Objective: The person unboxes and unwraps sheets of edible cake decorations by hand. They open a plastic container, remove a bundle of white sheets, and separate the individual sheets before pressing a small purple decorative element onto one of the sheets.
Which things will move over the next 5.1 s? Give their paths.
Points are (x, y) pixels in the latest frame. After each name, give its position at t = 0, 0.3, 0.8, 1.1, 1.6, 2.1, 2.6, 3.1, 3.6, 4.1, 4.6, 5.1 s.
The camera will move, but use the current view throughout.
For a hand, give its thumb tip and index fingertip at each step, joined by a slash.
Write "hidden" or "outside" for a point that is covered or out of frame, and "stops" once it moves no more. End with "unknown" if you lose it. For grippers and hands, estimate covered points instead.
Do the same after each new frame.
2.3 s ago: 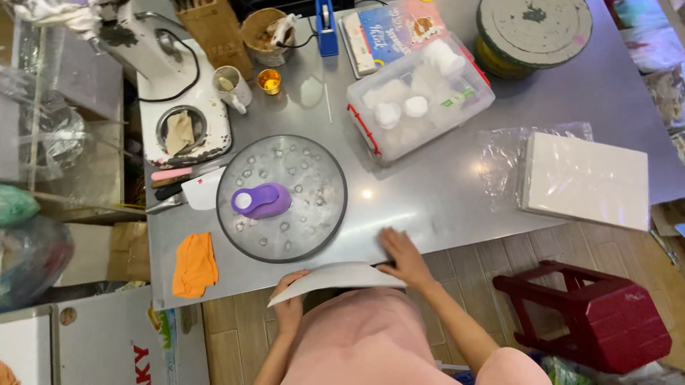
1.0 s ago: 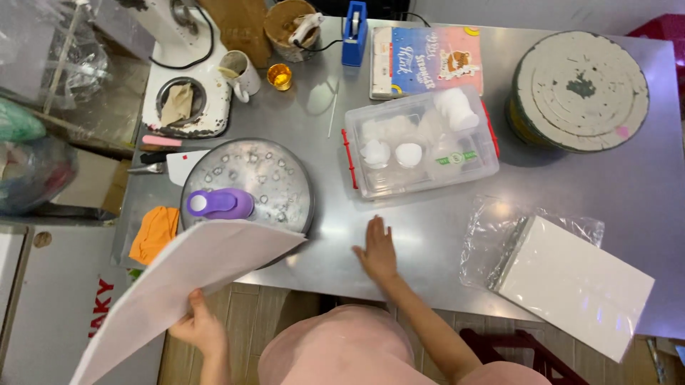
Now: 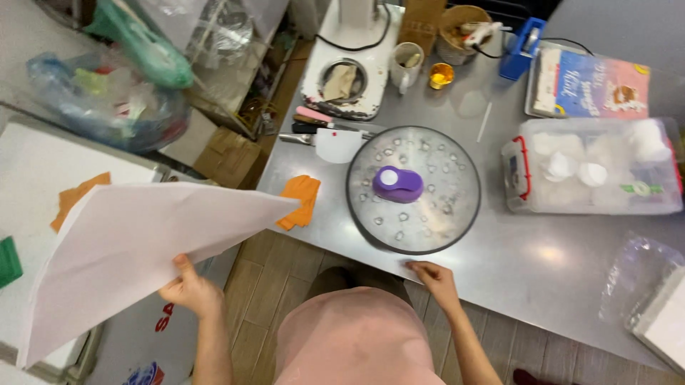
stack of white sheets: (134, 248) (87, 285) (97, 296) (131, 275) (155, 260) (236, 187) (309, 170) (369, 169) (381, 189) (384, 203) (386, 206) (394, 211)
small beige cloth: (340, 82) (340, 82) (340, 82) (340, 82) (334, 71) (547, 248) (556, 252) (473, 243) (535, 227) (615, 229) (572, 225) (553, 262)
clear plastic box with red latches: (592, 167) (592, 167) (592, 167) (592, 167) (592, 167) (592, 167) (592, 167) (592, 167) (626, 168) (645, 171) stops
left hand: (179, 255)/(180, 256) (142, 283)/(150, 287) (143, 300)/(145, 300) (168, 279)/(171, 278) (184, 273)/(178, 273) (263, 209)/(260, 205) (327, 211)/(306, 197) (392, 202)/(382, 216) (403, 218)/(392, 226) (402, 228)/(393, 234) (409, 231)/(394, 225) (414, 232)/(400, 222)
right hand: (416, 267)/(409, 264) (292, 240)/(291, 209) (302, 255)/(299, 222) (311, 94)/(316, 92) (331, 80)/(334, 73) (567, 245)/(559, 252) (527, 249)/(558, 245) (454, 264)/(476, 236) (518, 222)/(553, 211) (572, 222)/(601, 219) (540, 236)/(565, 219) (436, 283)/(449, 250)

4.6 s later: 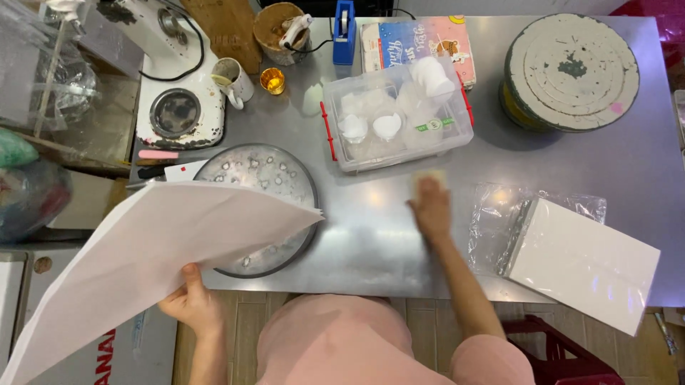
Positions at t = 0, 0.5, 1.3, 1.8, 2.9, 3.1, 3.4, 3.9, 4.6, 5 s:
stack of white sheets: (155, 251) (159, 256) (219, 182) (255, 236) (240, 226) (225, 222) (227, 215) (223, 228) (233, 241) (250, 230)
small beige cloth: (429, 182) (420, 224) (405, 294) hidden hidden hidden hidden hidden hidden hidden
left hand: (187, 267)/(185, 262) (184, 269)/(183, 259) (199, 244)/(208, 244) (203, 268)/(207, 251) (175, 252)/(175, 255) (152, 255)/(167, 245) (144, 252)/(155, 238) (169, 251)/(176, 243) (182, 259)/(174, 244) (194, 248)/(195, 232)
right hand: (405, 202)/(422, 178) (318, 281)/(319, 246) (392, 312)/(405, 285) (348, 224)/(359, 203) (312, 238)/(316, 233) (305, 237)/(307, 232) (311, 224)/(310, 221) (272, 235)/(283, 229) (291, 246)/(296, 232) (288, 238)/(295, 227)

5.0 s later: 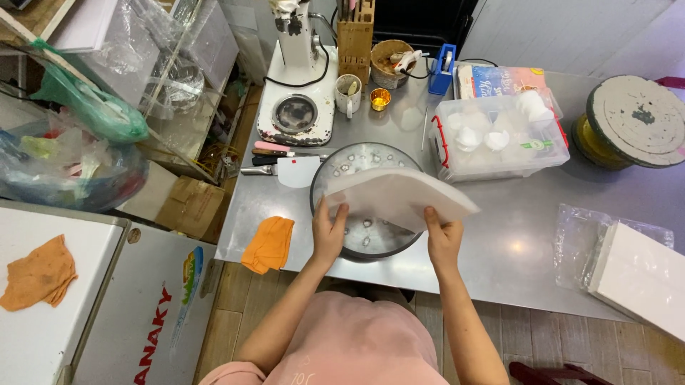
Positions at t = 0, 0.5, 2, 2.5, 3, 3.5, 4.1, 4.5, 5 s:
stack of white sheets: (394, 197) (387, 203) (389, 200) (438, 228) (422, 240) (402, 240) (405, 258) (441, 239) (431, 204)
left hand: (344, 204)/(340, 193) (341, 210)/(336, 199) (339, 206)/(338, 196) (379, 207)/(376, 197) (362, 163)/(352, 154) (364, 164)/(354, 156) (358, 165)/(359, 173) (369, 165)/(358, 153) (379, 208)/(377, 203)
right hand: (429, 208)/(428, 203) (423, 216)/(423, 213) (415, 215)/(412, 215) (462, 224)/(464, 227) (444, 229)/(446, 232) (424, 222)/(425, 226) (424, 240)/(427, 247) (462, 232)/(464, 236) (437, 219)/(439, 208)

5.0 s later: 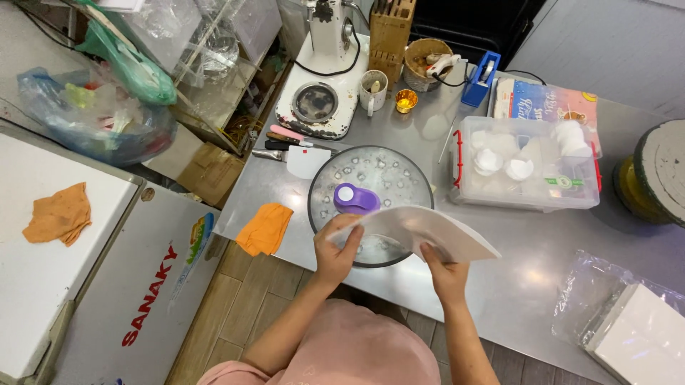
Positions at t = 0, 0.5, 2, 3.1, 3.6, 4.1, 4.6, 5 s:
stack of white sheets: (420, 231) (400, 228) (392, 231) (411, 253) (408, 257) (395, 254) (392, 259) (391, 267)
left hand: (362, 228)/(362, 222) (351, 223)/(351, 219) (350, 224)/(351, 210) (352, 180)/(344, 169) (372, 176)/(366, 167) (367, 183)/(358, 162) (354, 176)/(358, 164) (358, 173)/(356, 176)
right hand: (424, 245)/(430, 234) (409, 240)/(416, 230) (419, 240)/(421, 233) (431, 257)/(433, 255) (429, 260)/(430, 258) (417, 250)/(420, 250) (410, 255)/(412, 256) (409, 264)/(410, 263)

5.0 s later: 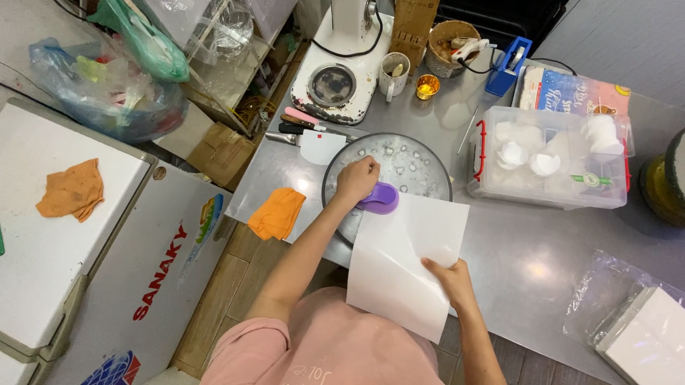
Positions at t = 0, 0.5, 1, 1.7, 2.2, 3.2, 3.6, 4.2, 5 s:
stack of white sheets: (405, 263) (406, 262) (405, 260) (409, 247) (428, 254) (405, 246) (406, 244) (413, 232) (412, 239)
left hand: (377, 165)/(375, 167) (371, 167)/(371, 173) (367, 168)/(370, 177) (386, 158)/(369, 148) (379, 155)/(369, 151) (366, 159)/(369, 156) (364, 162)/(367, 155) (372, 162)/(366, 153) (364, 169)/(370, 165)
right hand: (424, 262)/(425, 260) (426, 265)/(426, 263) (426, 261)/(427, 261) (428, 246)/(429, 244) (449, 257)/(450, 256) (423, 242)/(425, 240) (425, 243)/(427, 239) (432, 227)/(434, 224) (432, 231)/(435, 229)

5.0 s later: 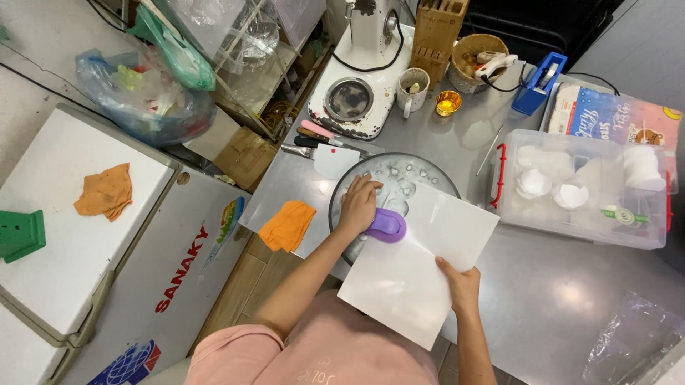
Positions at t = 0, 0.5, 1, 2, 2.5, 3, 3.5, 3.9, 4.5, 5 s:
stack of white sheets: (417, 264) (420, 260) (427, 245) (488, 274) (472, 272) (453, 271) (460, 256) (458, 251) (423, 236) (425, 236)
left hand: (372, 189)/(379, 185) (374, 186)/(378, 175) (401, 181)/(383, 160) (399, 230)/(395, 214) (417, 274)/(412, 251) (415, 271)/(408, 248) (405, 168)/(392, 173) (405, 173)/(389, 178) (398, 169)/(389, 173) (395, 170)/(389, 176)
right hand: (438, 259)/(442, 256) (440, 256)/(444, 250) (443, 248)/(447, 245) (495, 293)/(504, 288) (478, 294)/(483, 286) (440, 309)/(441, 305) (448, 293)/(451, 289) (447, 289)/(448, 285) (423, 267)/(424, 262) (423, 269)/(425, 266)

